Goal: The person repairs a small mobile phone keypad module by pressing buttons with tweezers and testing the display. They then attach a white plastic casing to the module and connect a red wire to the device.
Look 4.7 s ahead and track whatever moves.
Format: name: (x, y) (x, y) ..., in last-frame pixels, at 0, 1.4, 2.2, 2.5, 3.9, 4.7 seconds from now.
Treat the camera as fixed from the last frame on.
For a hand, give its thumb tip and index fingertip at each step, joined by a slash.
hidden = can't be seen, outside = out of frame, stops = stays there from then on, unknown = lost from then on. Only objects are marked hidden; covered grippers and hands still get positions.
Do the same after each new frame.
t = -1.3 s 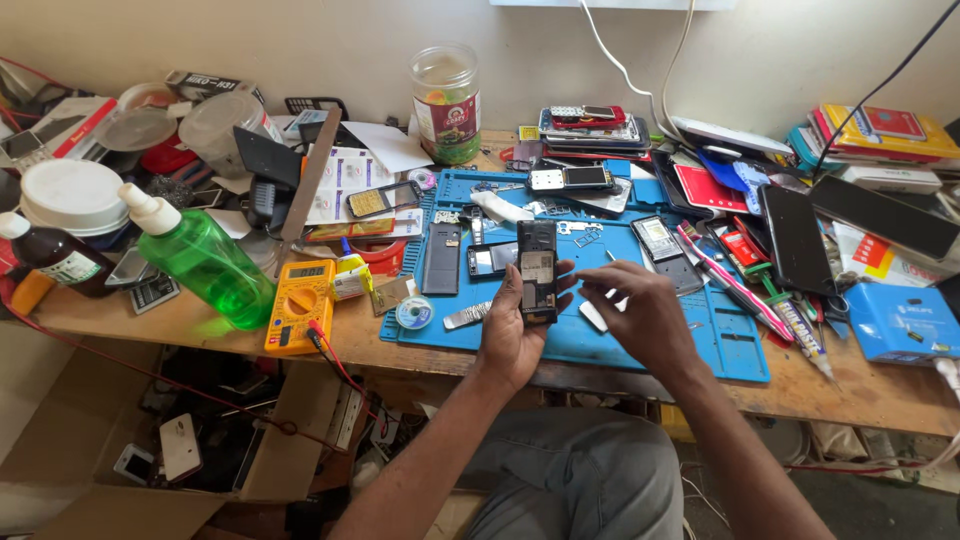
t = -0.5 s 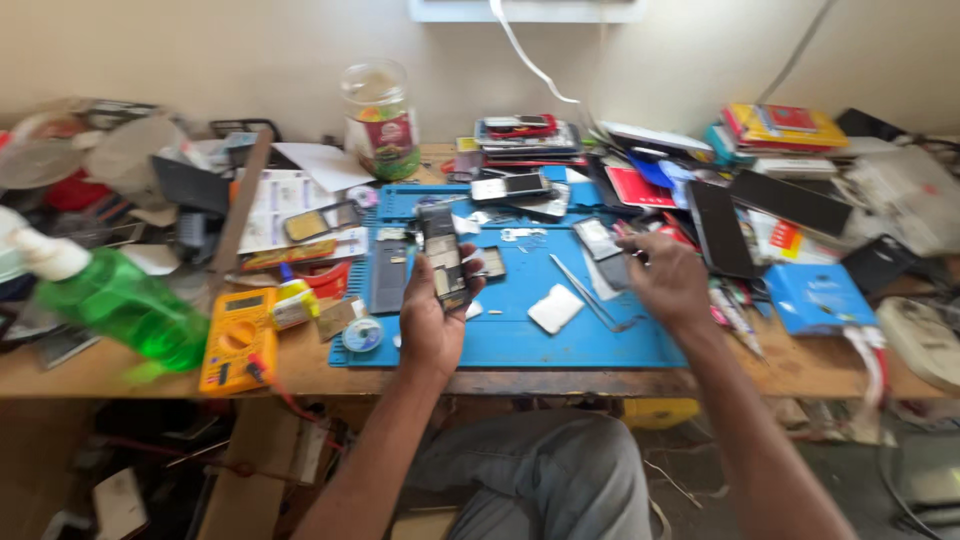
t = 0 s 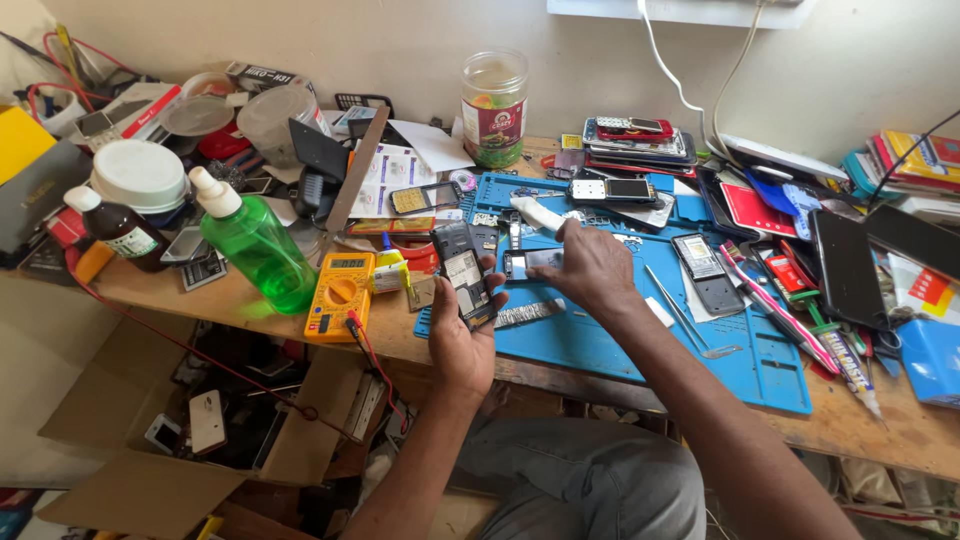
small keypad phone module with screen: (463, 276) (574, 294) (591, 280) (629, 274) (617, 467) outside
red charging cable with white plugs: (953, 518) (953, 518) (953, 518) (953, 518) outside (865, 532)
dark phone battery: (543, 262) (572, 301) hidden hidden hidden hidden
left hand: (435, 280)/(464, 255) (537, 280)/(590, 281) (559, 270)/(598, 256) (607, 285)/(601, 243) (620, 480)/(623, 449) outside
right hand: (536, 273)/(569, 244) (598, 295)/(593, 271) (576, 333)/(604, 272) (626, 309)/(631, 282) (872, 532)/(865, 536) outside

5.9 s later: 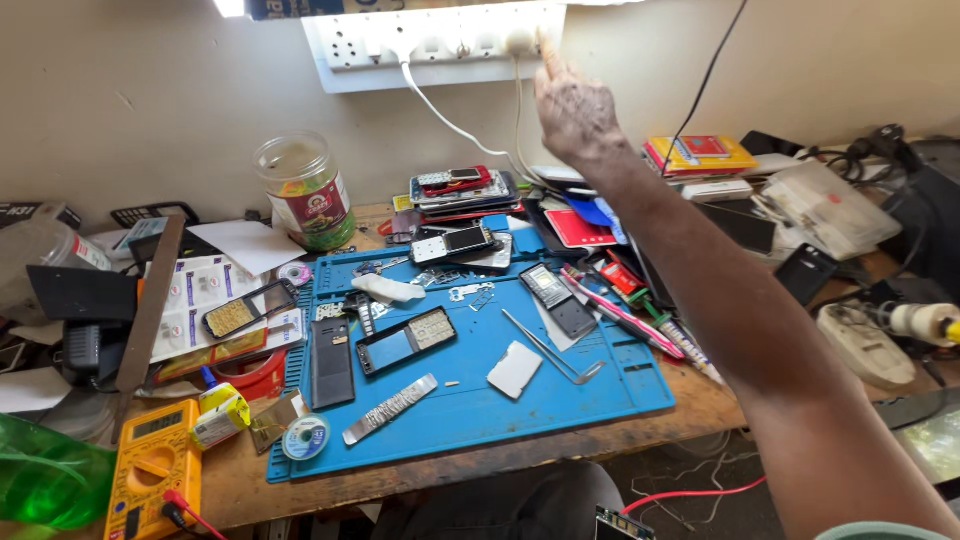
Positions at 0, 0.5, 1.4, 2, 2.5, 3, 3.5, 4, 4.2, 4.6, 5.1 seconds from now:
small keypad phone module with screen: (642, 538) (596, 512) (529, 437) (522, 467) (533, 472) (530, 475) (540, 479) (634, 478) (680, 454) (739, 325) (662, 375)
red charging cable with white plugs: (705, 492) (705, 492) outside outside outside outside outside outside outside (662, 492) (658, 527)
right hand: (553, 102)/(546, 82) outside/(662, 495) unknown

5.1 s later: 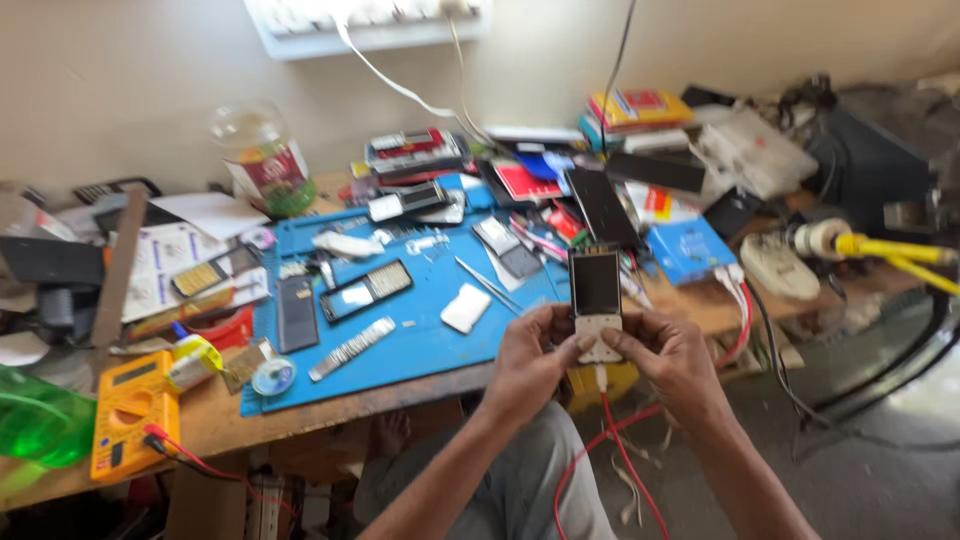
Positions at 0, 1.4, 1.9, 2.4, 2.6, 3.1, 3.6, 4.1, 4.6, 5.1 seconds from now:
small keypad phone module with screen: (597, 305) (628, 404) (709, 405) (792, 389) (758, 390) (648, 400) (628, 428) (644, 427) (624, 308) (579, 294)
red charging cable with white plugs: (600, 438) (662, 530) (699, 522) (674, 442) (703, 515) (634, 506) (623, 511) (631, 488) (641, 456) (620, 441)
white rectangular plastic casing: (465, 307) (465, 307) (465, 307) (465, 307) (465, 307) (465, 307) (465, 307) (465, 307) (470, 302) (503, 238)
left hand: (594, 339)/(592, 318) (623, 424)/(619, 419) (616, 464)/(612, 434) (650, 521)/(671, 484) (649, 471)/(657, 443) (638, 419)/(638, 406) (627, 438)/(621, 426) (631, 438)/(634, 417) (475, 323)/(460, 296) (496, 246)/(505, 220)
right hand: (611, 337)/(603, 323) (633, 430)/(626, 415) (713, 434)/(702, 427) (795, 425)/(789, 406) (758, 422)/(748, 406) (653, 424)/(647, 408) (631, 447)/(627, 436) (649, 449)/(647, 434) (638, 337)/(626, 323) (594, 315)/(588, 319)

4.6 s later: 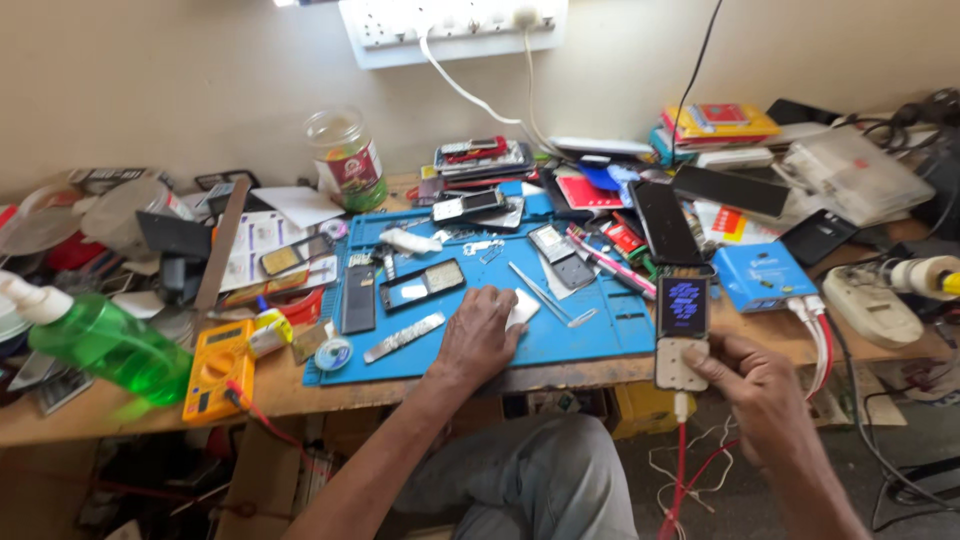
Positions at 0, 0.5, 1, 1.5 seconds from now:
small keypad phone module with screen: (682, 330) (634, 311) (533, 329) (540, 329)
red charging cable with white plugs: (687, 488) (665, 468) (622, 452) (619, 441)
white rectangular plastic casing: (521, 307) (560, 248) stops
left hand: (523, 329)/(511, 301) (552, 255)/(564, 230) (394, 350)/(388, 322) outside/(350, 522)
right hand: (695, 362)/(683, 346) (648, 334)/(642, 338) (548, 340)/(549, 341) (557, 344)/(574, 327)

